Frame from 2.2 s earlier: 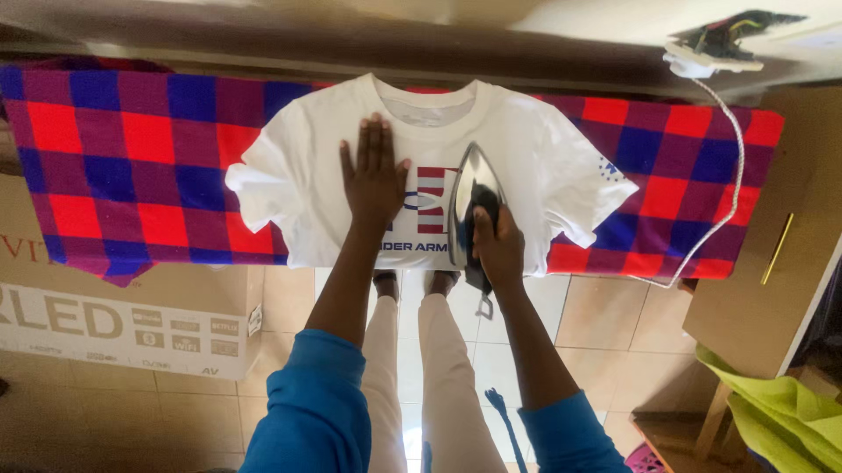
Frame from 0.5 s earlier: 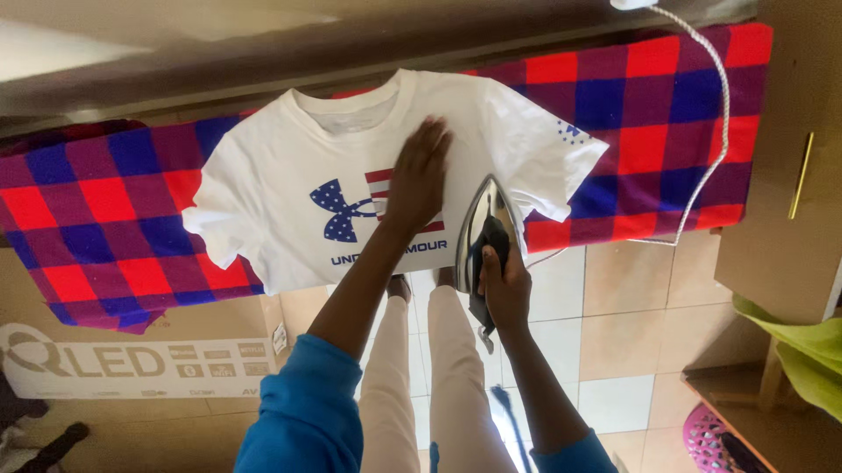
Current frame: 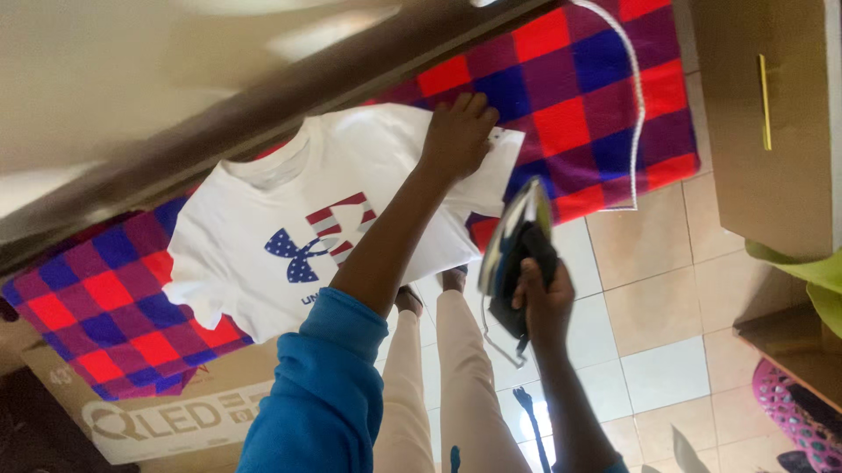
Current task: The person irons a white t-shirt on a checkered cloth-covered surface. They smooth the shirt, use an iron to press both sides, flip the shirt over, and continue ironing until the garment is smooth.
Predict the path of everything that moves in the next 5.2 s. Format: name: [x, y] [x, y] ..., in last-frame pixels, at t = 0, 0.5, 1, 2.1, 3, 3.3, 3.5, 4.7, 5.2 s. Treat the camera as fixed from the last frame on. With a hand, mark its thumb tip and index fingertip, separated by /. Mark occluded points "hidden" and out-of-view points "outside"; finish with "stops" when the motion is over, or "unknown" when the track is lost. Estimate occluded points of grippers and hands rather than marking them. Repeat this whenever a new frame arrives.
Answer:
white t-shirt: [322, 221] [325, 214] [321, 218] [307, 216] [308, 220] [309, 220] [309, 219] [285, 240] [302, 235]
black and silver corded iron: [520, 256] [573, 251] [519, 234] [446, 180] [482, 196] [473, 200] [469, 178] [335, 303] [228, 321]
left hand: [489, 144]/[491, 118] [496, 117]/[496, 98] [408, 129]/[387, 108] [376, 136]/[362, 105] [365, 131]/[362, 111] [365, 129]/[361, 110] [363, 130]/[360, 110] [261, 289]/[235, 281] [217, 262]/[215, 278]
right hand: [526, 263]/[528, 269] [576, 252]/[575, 259] [509, 243]/[514, 250] [435, 183]/[454, 184] [479, 196]/[493, 178] [461, 207]/[478, 198] [465, 182]/[485, 176] [327, 322]/[341, 293] [223, 335]/[243, 331]

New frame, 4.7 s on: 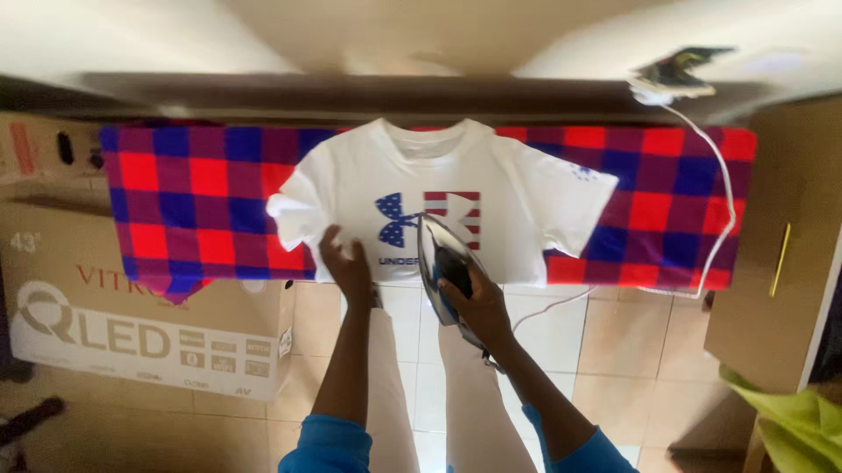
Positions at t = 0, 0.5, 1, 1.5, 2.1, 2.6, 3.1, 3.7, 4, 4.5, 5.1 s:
white t-shirt: [428, 204] [424, 208] [391, 214] [389, 217] [404, 212] [397, 214] [393, 214] [415, 214] [421, 212] [432, 211] [432, 211]
black and silver corded iron: [449, 269] [337, 256] [313, 246] [327, 232] [312, 215] [313, 209] [346, 223] [354, 192] [375, 268] [372, 265] [405, 255]
left hand: [353, 244]/[334, 230] [305, 210]/[292, 224] [268, 234]/[271, 233] [283, 244]/[271, 241] [283, 242]/[277, 240] [276, 240]/[284, 246] [252, 224]/[255, 225] [271, 228]/[271, 231] [272, 214]/[269, 221] [291, 191]/[282, 185] [280, 193]/[267, 182]
right hand: [441, 282]/[452, 264] [340, 265]/[354, 269] [319, 252]/[333, 256] [331, 230]/[344, 236] [306, 217]/[332, 217] [308, 214]/[333, 208] [343, 223]/[361, 227] [353, 184]/[371, 196] [376, 282]/[394, 281] [357, 287]/[372, 268] [397, 270]/[418, 268]

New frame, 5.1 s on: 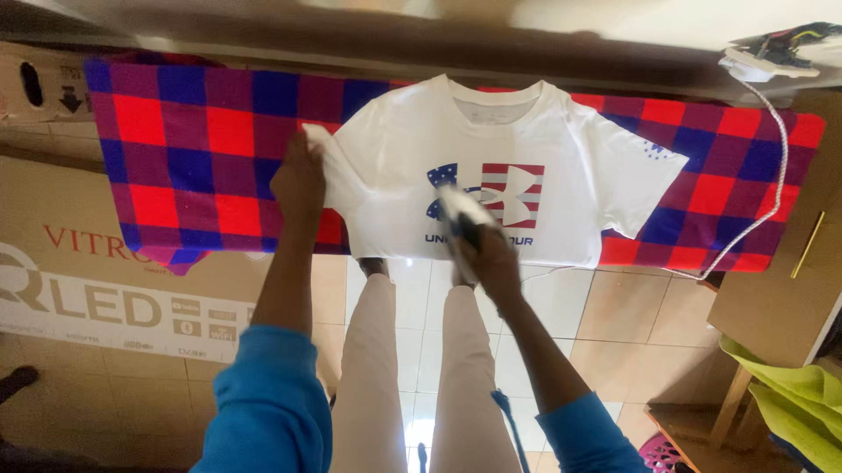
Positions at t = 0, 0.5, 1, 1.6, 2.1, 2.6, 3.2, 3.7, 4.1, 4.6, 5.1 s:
white t-shirt: [480, 177] [465, 174] [465, 174] [465, 174] [465, 174] [445, 174] [414, 178] [431, 249] [420, 358] [461, 354] [539, 260]
black and silver corded iron: [467, 226] [538, 232] [638, 235] [733, 202] [740, 206] stops
left hand: [320, 150]/[304, 136] [470, 215]/[455, 183] [483, 208]/[467, 175] [503, 209]/[483, 181] [507, 211]/[487, 181] [525, 191]/[504, 174] [492, 224]/[479, 201] [542, 333]/[537, 296] outside/[464, 443] [331, 359]/[322, 341] [380, 237]/[370, 221]
right hand: [454, 242]/[474, 239] [541, 233]/[553, 241] [639, 269]/[658, 252] [712, 227]/[743, 227] [637, 243]/[654, 244] [548, 211]/[550, 210] [473, 308]/[466, 303] [508, 288]/[508, 256] [477, 328]/[484, 295] [595, 350]/[608, 342] [680, 274]/[697, 259]

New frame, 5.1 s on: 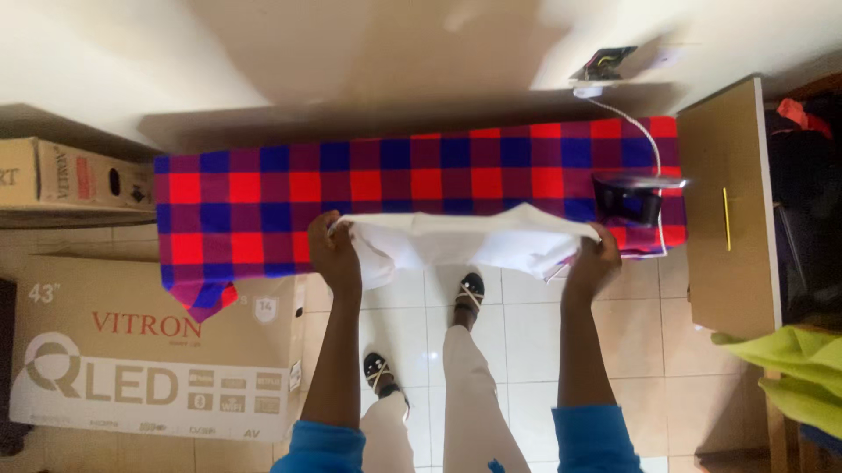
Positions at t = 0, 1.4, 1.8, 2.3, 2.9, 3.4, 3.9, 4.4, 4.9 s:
white t-shirt: [467, 240] [452, 184] [444, 191] [442, 193] [442, 186] [455, 192] [464, 184] [450, 191] [450, 191]
black and silver corded iron: [634, 196] [634, 196] [634, 196] [634, 196] [634, 196] [634, 196] [634, 196] [638, 177] [551, 203]
left hand: [340, 224]/[332, 213] [439, 148]/[414, 125] [387, 196]/[358, 186] [354, 200]/[343, 202] [350, 182]/[340, 174] [538, 210]/[545, 197] [581, 203]/[592, 175] [561, 234]/[566, 199] [458, 197]/[441, 171]
right hand: [583, 240]/[589, 224] [483, 153]/[505, 130] [476, 187]/[497, 166] [475, 186]/[496, 164] [510, 191]/[524, 180] [589, 212]/[588, 216] [582, 199]/[609, 194] [631, 197]/[651, 194] [556, 207]/[560, 202]

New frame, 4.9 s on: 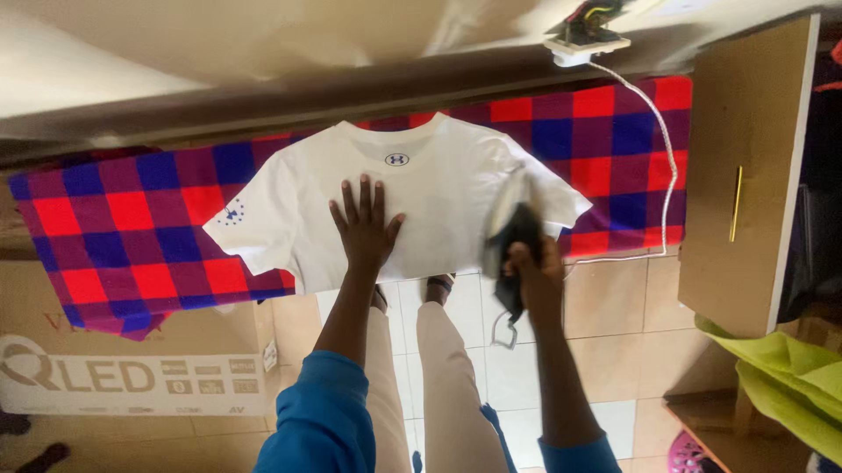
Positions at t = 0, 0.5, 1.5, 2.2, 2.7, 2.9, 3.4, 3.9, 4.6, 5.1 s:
black and silver corded iron: [513, 236] [462, 186] [449, 193] [386, 226] [369, 240] [358, 195] [327, 176] [331, 215] [442, 238] [452, 216]
left hand: [402, 214]/[377, 182] [396, 209]/[373, 177] [397, 209]/[374, 176] [333, 183]/[304, 155] [309, 172]/[279, 146] [295, 150]/[269, 129] [274, 157]/[262, 156] [259, 153]/[255, 160] [386, 211]/[368, 180] [413, 202]/[411, 168]
right hand: [518, 246]/[525, 235] [461, 185]/[469, 190] [450, 193]/[460, 194] [376, 228]/[391, 220] [357, 246]/[371, 241] [346, 203]/[361, 202] [314, 185]/[330, 180] [320, 228]/[332, 214] [444, 241]/[454, 240] [448, 222]/[459, 220]

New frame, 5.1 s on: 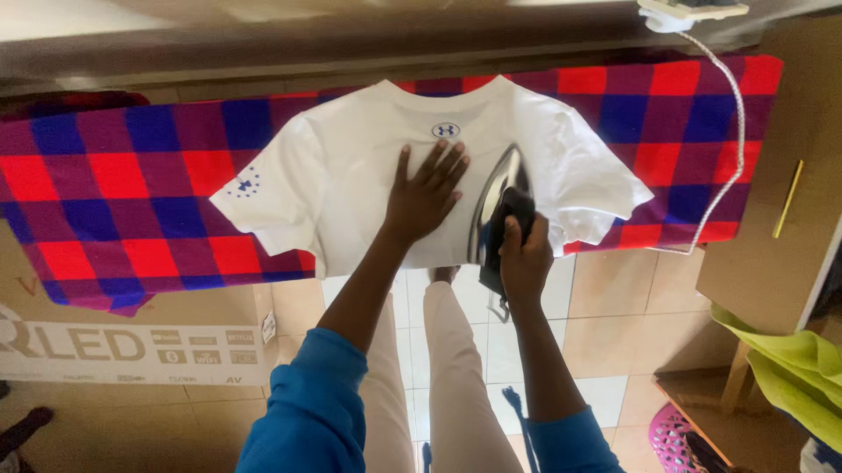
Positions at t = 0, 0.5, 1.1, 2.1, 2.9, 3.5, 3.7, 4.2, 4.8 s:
white t-shirt: [434, 180] [434, 180] [434, 180] [425, 185] [416, 186] [431, 181] [428, 181] [430, 176] [418, 190]
black and silver corded iron: [505, 213] [533, 167] [490, 249] [421, 271] [427, 248] [425, 223] [396, 211] [367, 230] [372, 257]
left hand: [458, 193]/[462, 156] [477, 210]/[482, 174] [360, 251]/[316, 241] [306, 232]/[297, 245] [235, 205]/[206, 200] [326, 106]/[316, 102] [322, 107]/[310, 103] [273, 183]/[250, 174] [247, 215]/[224, 217]
right hand: [504, 221]/[513, 219] [537, 173]/[546, 175] [483, 258]/[497, 247] [415, 281]/[429, 269] [420, 263]/[435, 254] [421, 237]/[432, 227] [393, 228]/[408, 220] [365, 243]/[377, 223] [361, 279]/[377, 262]

